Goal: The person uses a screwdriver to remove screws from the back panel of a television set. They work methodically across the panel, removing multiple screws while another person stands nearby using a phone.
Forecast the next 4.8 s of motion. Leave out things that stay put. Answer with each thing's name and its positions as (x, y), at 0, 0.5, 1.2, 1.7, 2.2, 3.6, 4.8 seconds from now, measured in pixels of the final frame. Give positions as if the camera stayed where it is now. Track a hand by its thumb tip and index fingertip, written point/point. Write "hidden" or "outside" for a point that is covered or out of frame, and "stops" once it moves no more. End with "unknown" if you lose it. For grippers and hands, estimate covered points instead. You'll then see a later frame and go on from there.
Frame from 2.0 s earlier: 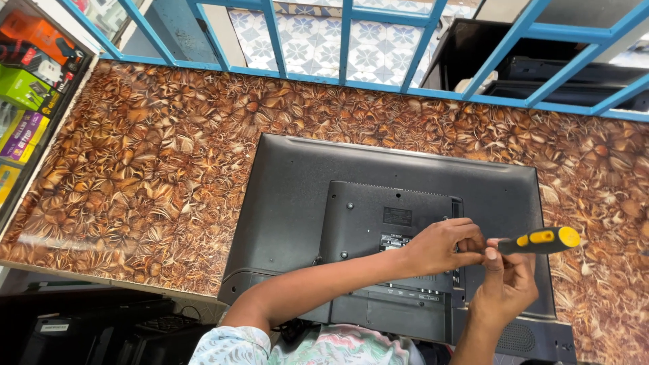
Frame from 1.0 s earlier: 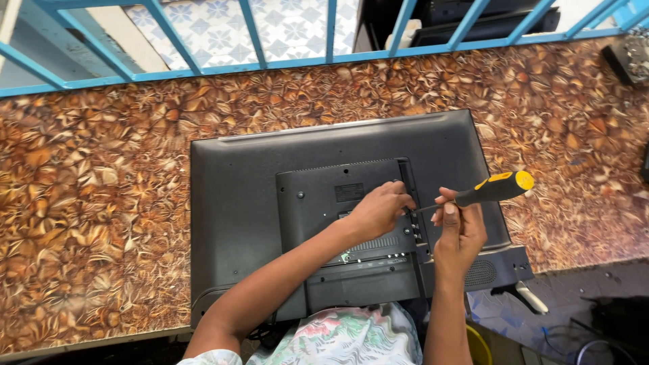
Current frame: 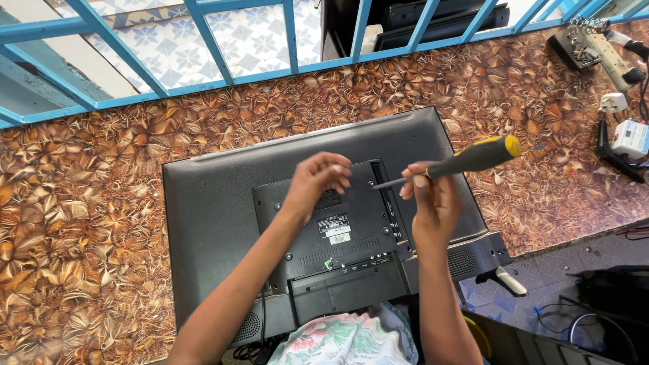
black and yellow screwdriver: (456, 164) (365, 141) (332, 154) (324, 140) (331, 153) (410, 160) (326, 155)
left hand: (342, 169)/(348, 161) (318, 163)/(322, 160) (315, 147)/(326, 128) (339, 142)/(319, 124) (349, 157)/(330, 136) (299, 160)/(306, 155) (331, 164)/(329, 130)
right hand: (422, 175)/(410, 169) (348, 157)/(339, 161) (331, 168)/(323, 173) (328, 167)/(324, 171) (334, 173)/(331, 179) (367, 163)/(354, 158) (330, 172)/(324, 173)

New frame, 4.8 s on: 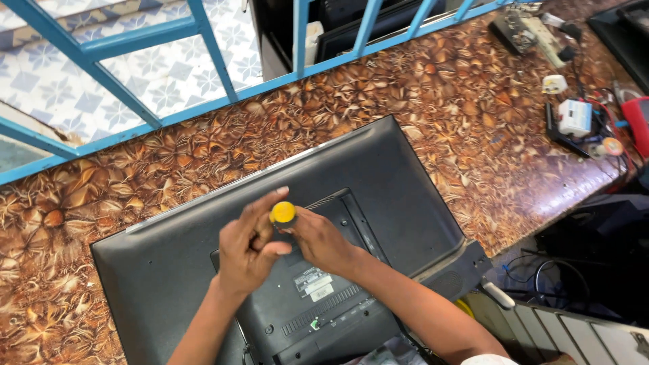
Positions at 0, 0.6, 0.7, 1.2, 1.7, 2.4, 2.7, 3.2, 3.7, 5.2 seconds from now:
black and yellow screwdriver: (283, 218) (277, 219) (278, 215) (274, 216) (300, 201) (285, 228) (304, 205) (284, 216) (271, 237) (272, 245)
left hand: (290, 244)/(281, 197) (305, 214)/(275, 219) (306, 212)/(276, 217) (307, 218)/(275, 211) (260, 213)/(266, 212) (283, 250)/(273, 192) (307, 226)/(292, 200) (307, 218)/(279, 220) (302, 246)/(281, 228) (284, 240)/(285, 235)
right hand: (291, 228)/(285, 229) (294, 230)/(281, 228) (295, 229)/(281, 227) (290, 230)/(282, 233) (283, 227)/(275, 220) (283, 234)/(285, 225) (305, 223)/(304, 222) (304, 217)/(287, 199) (287, 233)/(287, 225) (270, 248)/(256, 237)

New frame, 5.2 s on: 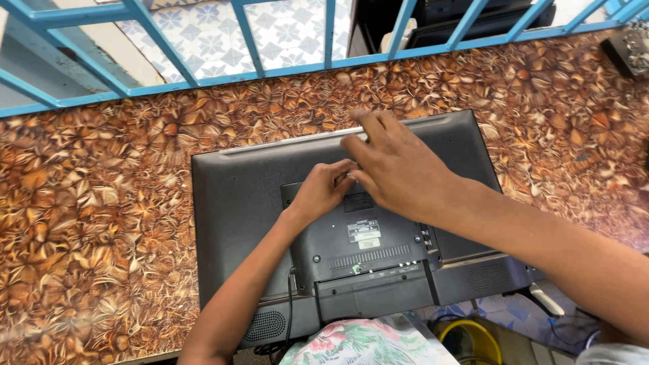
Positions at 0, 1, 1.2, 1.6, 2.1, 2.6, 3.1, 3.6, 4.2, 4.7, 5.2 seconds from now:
black and yellow screwdriver: (355, 172) (357, 175) (359, 172) (357, 172) (357, 149) (365, 148) (374, 160) (425, 171) (516, 267) (401, 261) (399, 264)
left hand: (358, 180)/(361, 176) (346, 184)/(349, 173) (347, 183)/(350, 175) (348, 183)/(349, 175) (356, 181)/(363, 173) (362, 180)/(353, 169) (348, 165)/(345, 166) (354, 177)/(343, 207) (372, 216)/(382, 198) (390, 224)/(412, 216) (393, 215)/(421, 217)
right hand: (363, 161)/(353, 150) (374, 155)/(356, 147) (369, 153)/(359, 134) (374, 158)/(352, 154) (358, 177)/(346, 154) (363, 169)/(346, 155) (386, 165)/(371, 144) (445, 177)/(451, 155) (505, 236)/(491, 225) (388, 258)/(385, 249) (399, 262)/(400, 261)

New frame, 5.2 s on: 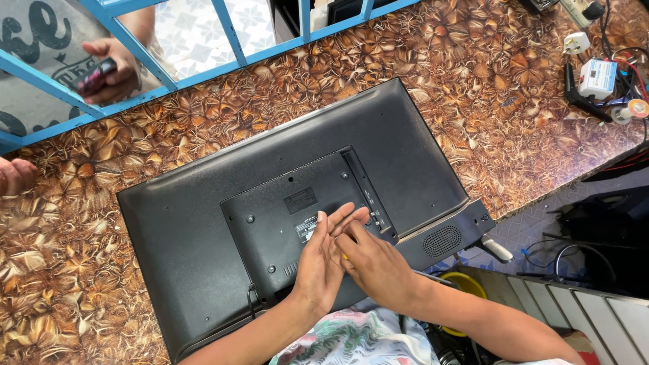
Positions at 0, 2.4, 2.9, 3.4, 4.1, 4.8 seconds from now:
black and yellow screwdriver: (345, 257) hidden (259, 313) (191, 334) (201, 330) (190, 338)
left hand: (320, 213)/(354, 205) (247, 304)/(253, 291) (210, 311)/(203, 286) (231, 311)/(225, 287) (228, 309)/(229, 293) (227, 311)/(227, 296)

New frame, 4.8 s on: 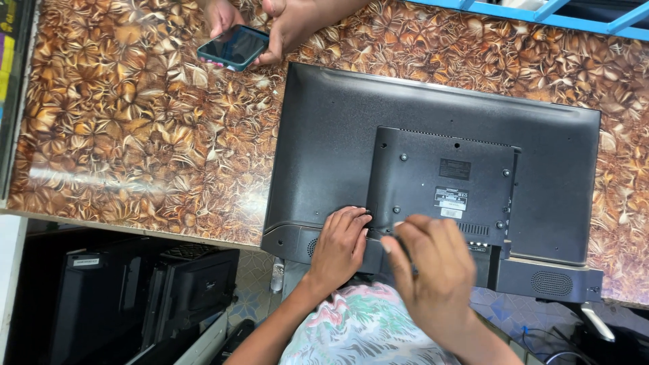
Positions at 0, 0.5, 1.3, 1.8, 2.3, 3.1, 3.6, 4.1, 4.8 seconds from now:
black and yellow screwdriver: (400, 243) (412, 259) (412, 252) hidden hidden (414, 236) (404, 244) (472, 264) (467, 148)
left hand: (364, 230)/(370, 218) (365, 232)/(371, 221) (367, 234)/(373, 223) (373, 234)/(379, 221) (374, 243)/(376, 249) (400, 244)/(397, 237) (400, 242)/(382, 236) (350, 205)/(358, 200) (354, 191)/(360, 183)
right hand: (383, 242)/(397, 230) (403, 283)/(405, 264) (405, 263)/(418, 237) (425, 275)/(401, 278) (415, 274)/(407, 267) (430, 272)/(404, 255) (402, 274)/(398, 228) (485, 280)/(487, 246) (478, 137)/(491, 106)

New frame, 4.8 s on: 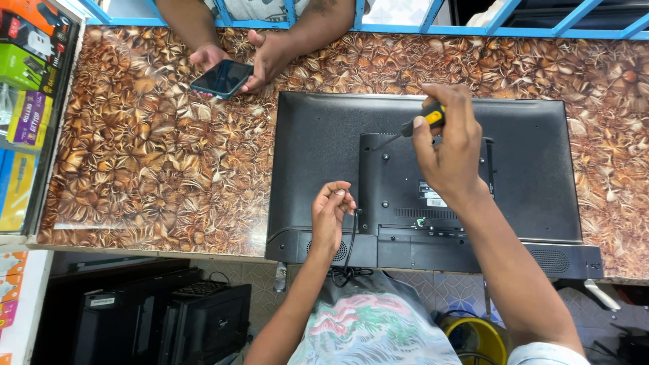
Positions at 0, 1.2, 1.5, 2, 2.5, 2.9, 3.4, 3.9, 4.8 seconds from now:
black and yellow screwdriver: (416, 125) (392, 120) (389, 121) (384, 123) (388, 120) (392, 117) (396, 114) (403, 120) (542, 204)
left hand: (343, 192)/(347, 185) (348, 190)/(354, 188) (348, 190)/(355, 187) (350, 190)/(355, 188) (351, 192)/(355, 189) (350, 193)/(356, 188) (351, 192)/(355, 187) (351, 192)/(357, 187) (357, 189)/(358, 211)
right hand: (423, 115)/(426, 88) (409, 126)/(385, 124) (375, 115)/(391, 116) (413, 129)/(370, 127) (369, 131)/(384, 111) (381, 124)/(373, 102) (395, 119)/(368, 96) (417, 119)/(399, 108) (597, 208)/(598, 183)

